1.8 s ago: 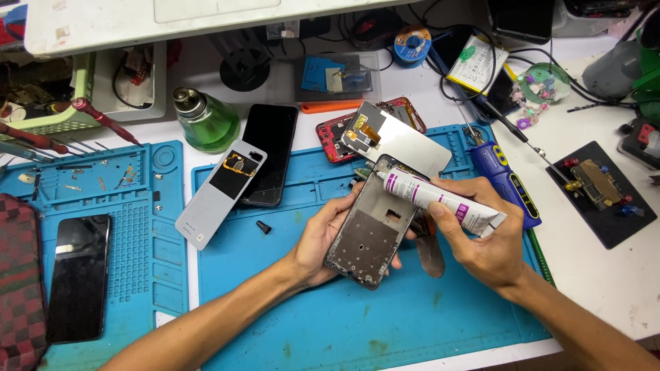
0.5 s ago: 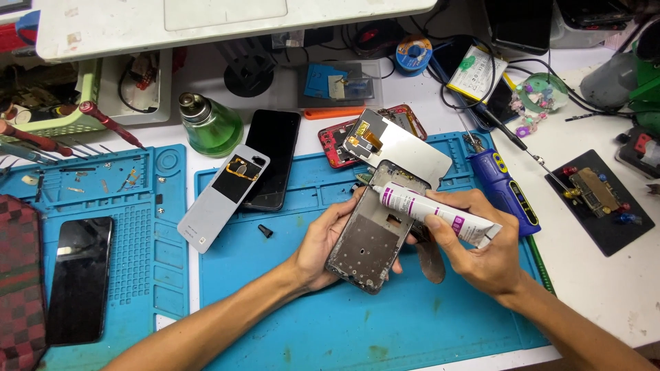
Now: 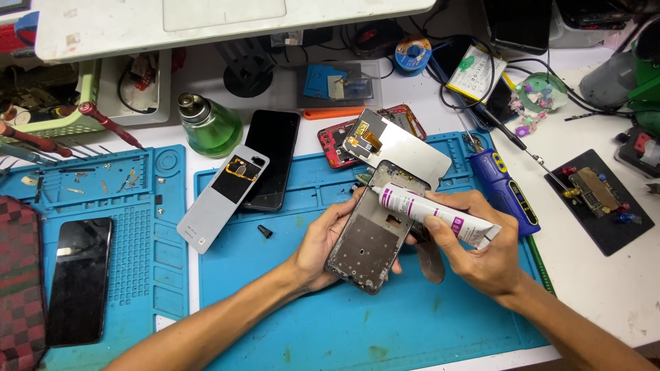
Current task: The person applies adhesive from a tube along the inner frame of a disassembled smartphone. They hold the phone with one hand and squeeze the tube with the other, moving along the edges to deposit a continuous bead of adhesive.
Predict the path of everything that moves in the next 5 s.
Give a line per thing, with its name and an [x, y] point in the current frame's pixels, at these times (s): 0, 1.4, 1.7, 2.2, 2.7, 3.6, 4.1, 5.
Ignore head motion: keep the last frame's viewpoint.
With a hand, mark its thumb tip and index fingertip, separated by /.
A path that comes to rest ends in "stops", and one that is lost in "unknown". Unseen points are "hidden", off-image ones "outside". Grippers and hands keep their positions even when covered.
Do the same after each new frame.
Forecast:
white and purple adhesive tube: [437, 215] [436, 221] [437, 218] [437, 217] [435, 220] [432, 223] [433, 222] [430, 228]
left hand: [353, 200]/[398, 204] [354, 200]/[399, 203] [355, 199]/[401, 205] [354, 201]/[399, 206] [350, 196]/[391, 195] [349, 192]/[394, 192] [348, 190]/[393, 191] [349, 190]/[390, 188]
right hand: [426, 216]/[430, 204] [423, 223]/[428, 209] [426, 219]/[429, 205] [427, 218]/[429, 206] [423, 221]/[427, 207] [426, 231]/[428, 211] [429, 229]/[431, 209] [426, 236]/[428, 210]

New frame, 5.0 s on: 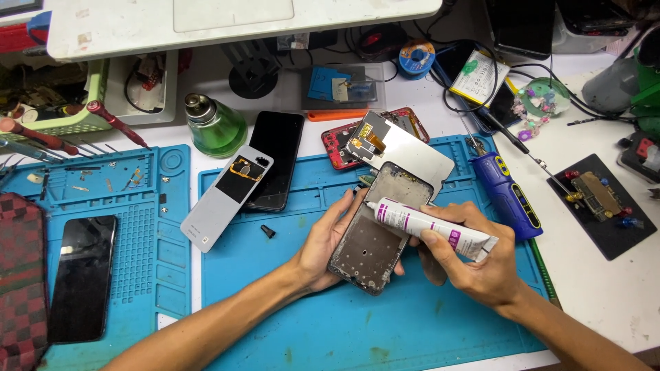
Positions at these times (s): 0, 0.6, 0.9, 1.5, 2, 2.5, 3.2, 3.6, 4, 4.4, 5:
gray smartphone frame: [381, 229] [379, 228] [380, 229] [379, 228] [379, 228] [379, 220] [381, 218] [378, 212] stops
white and purple adhesive tube: [433, 229] [427, 234] [426, 237] [429, 233] [427, 236] [428, 241] [410, 256] [434, 229] [423, 233] stops
left hand: [353, 190]/[394, 190] [352, 190]/[393, 190] [353, 191]/[395, 190] [352, 190]/[392, 192] [349, 188]/[392, 186] [345, 188]/[397, 192] [343, 188]/[384, 186] [346, 186]/[398, 193] [351, 190]/[393, 192] [351, 191]/[380, 180] [349, 192]/[379, 180]
right hand: [429, 237]/[431, 211] [421, 243]/[422, 214] [420, 245]/[421, 215] [423, 243]/[424, 215] [420, 246]/[422, 217] [421, 254]/[421, 220] [403, 269]/[402, 242] [425, 237]/[427, 214] [415, 242]/[417, 217] [414, 237]/[413, 214] [413, 239]/[410, 215]

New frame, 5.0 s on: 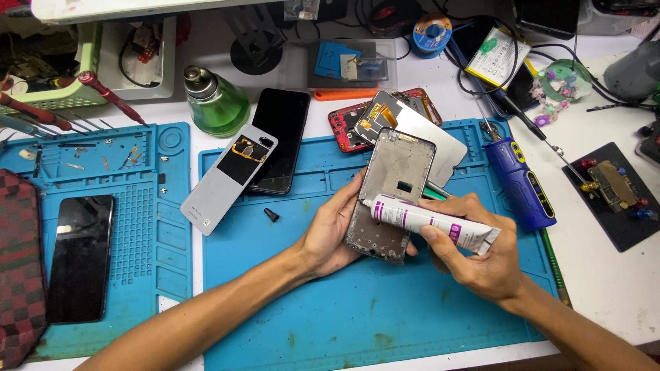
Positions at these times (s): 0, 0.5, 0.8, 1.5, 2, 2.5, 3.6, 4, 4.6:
white and purple adhesive tube: [434, 224] [432, 227] [431, 227] [429, 230] [430, 230] [429, 232] [425, 243] stops
left hand: [359, 176]/[390, 164] [360, 176]/[392, 165] [360, 175]/[391, 165] [361, 178]/[392, 168] [365, 177]/[396, 169] [360, 176]/[391, 170] [361, 179]/[396, 177] [361, 176]/[397, 172] [361, 177]/[396, 170]
right hand: [425, 227]/[423, 201] [425, 229]/[423, 204] [423, 231]/[423, 205] [422, 234]/[422, 209] [422, 235]/[422, 208] [423, 237]/[419, 212] [417, 249]/[413, 228] [416, 257]/[411, 226] [417, 256]/[412, 229]

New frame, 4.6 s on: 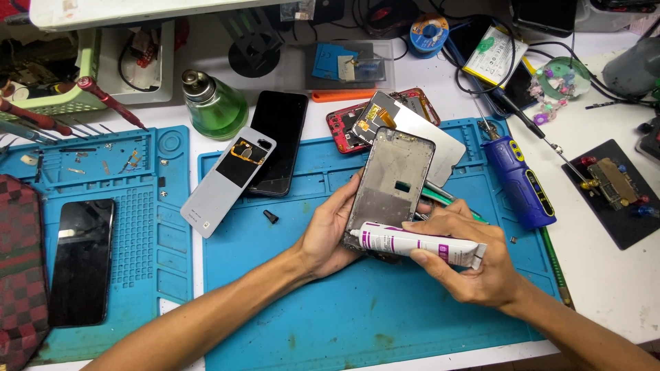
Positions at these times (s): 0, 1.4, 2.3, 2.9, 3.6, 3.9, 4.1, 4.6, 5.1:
gray smartphone frame: [388, 195] [401, 202] [414, 234] [414, 234] [415, 234] [416, 233] [416, 232] [418, 230] [420, 227]
white and purple adhesive tube: [421, 245] [552, 163] [440, 224] [439, 223] [438, 223] [438, 222] [438, 219] [439, 220] [449, 212]
left hand: [358, 178]/[393, 171] [369, 185]/[404, 181] [364, 176]/[426, 225] [364, 175]/[427, 224] [364, 176]/[424, 229] [364, 179]/[428, 218] [363, 176]/[425, 228] [365, 178]/[427, 215] [365, 178]/[422, 245]
right hand: [414, 256]/[410, 229] [567, 165]/[565, 149] [433, 241]/[431, 207] [432, 238]/[431, 204] [431, 237]/[429, 206] [431, 236]/[429, 205] [430, 233]/[430, 202] [431, 231]/[429, 201] [440, 221]/[443, 194]

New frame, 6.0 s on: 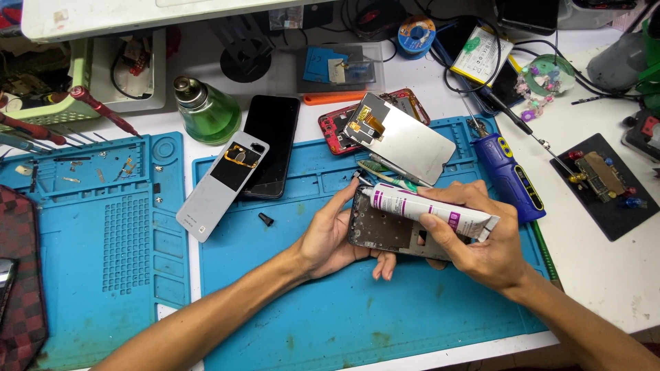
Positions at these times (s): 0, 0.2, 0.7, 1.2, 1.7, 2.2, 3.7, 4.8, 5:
gray smartphone frame: [412, 225] [412, 225] [412, 225] [412, 224] [412, 225] [412, 225] [412, 226] [400, 234] [382, 242]
white and purple adhesive tube: [433, 211] [433, 212] [434, 212] [435, 212] [436, 214] [433, 217] [433, 218] [523, 156] [517, 156]
left hand: [350, 186]/[403, 230] [350, 186]/[403, 229] [348, 186]/[405, 228] [349, 184]/[406, 229] [348, 187]/[402, 227] [349, 186]/[404, 227] [347, 186]/[404, 226] [396, 234]/[398, 239] [391, 235]/[403, 226]
right hand: [423, 216]/[426, 196] [422, 217]/[426, 197] [425, 216]/[426, 196] [426, 214]/[427, 195] [425, 219]/[427, 200] [425, 220]/[426, 203] [427, 222]/[425, 203] [527, 157]/[530, 142] [524, 156]/[523, 142]

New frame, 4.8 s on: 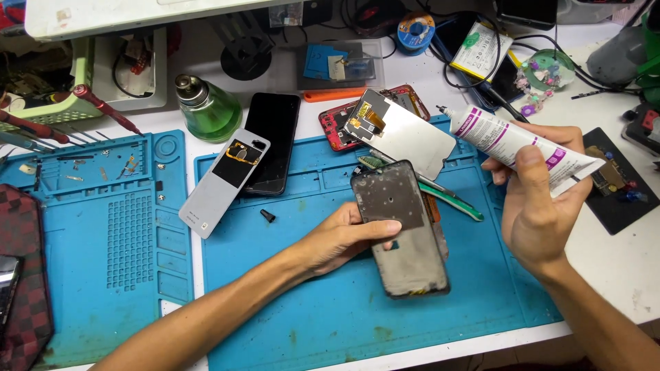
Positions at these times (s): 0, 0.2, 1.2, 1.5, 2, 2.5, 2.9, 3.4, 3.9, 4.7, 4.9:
gray smartphone frame: [400, 229] [382, 237] [375, 215] [375, 209] [377, 212] stops
white and purple adhesive tube: [521, 149] [515, 150] [437, 212] [423, 224] [454, 181] [453, 182] [451, 183] [450, 183] [447, 193] [443, 198] [442, 199]
left hand: [396, 229]/[398, 234] [391, 229]/[403, 221] [354, 179]/[407, 200] [355, 179]/[398, 192] [361, 179]/[413, 199] [364, 182]/[415, 203] [364, 182]/[416, 202] [364, 182]/[416, 202] [361, 183]/[413, 204] [357, 180]/[408, 200] [359, 179]/[411, 199]
right hand: [525, 150]/[528, 136] [522, 150]/[521, 136] [439, 225]/[432, 195] [415, 236]/[415, 206] [445, 185]/[451, 163] [444, 186]/[449, 166] [443, 188]/[445, 165] [442, 189]/[445, 166] [440, 197]/[442, 177] [434, 198]/[435, 183] [431, 200]/[434, 184]

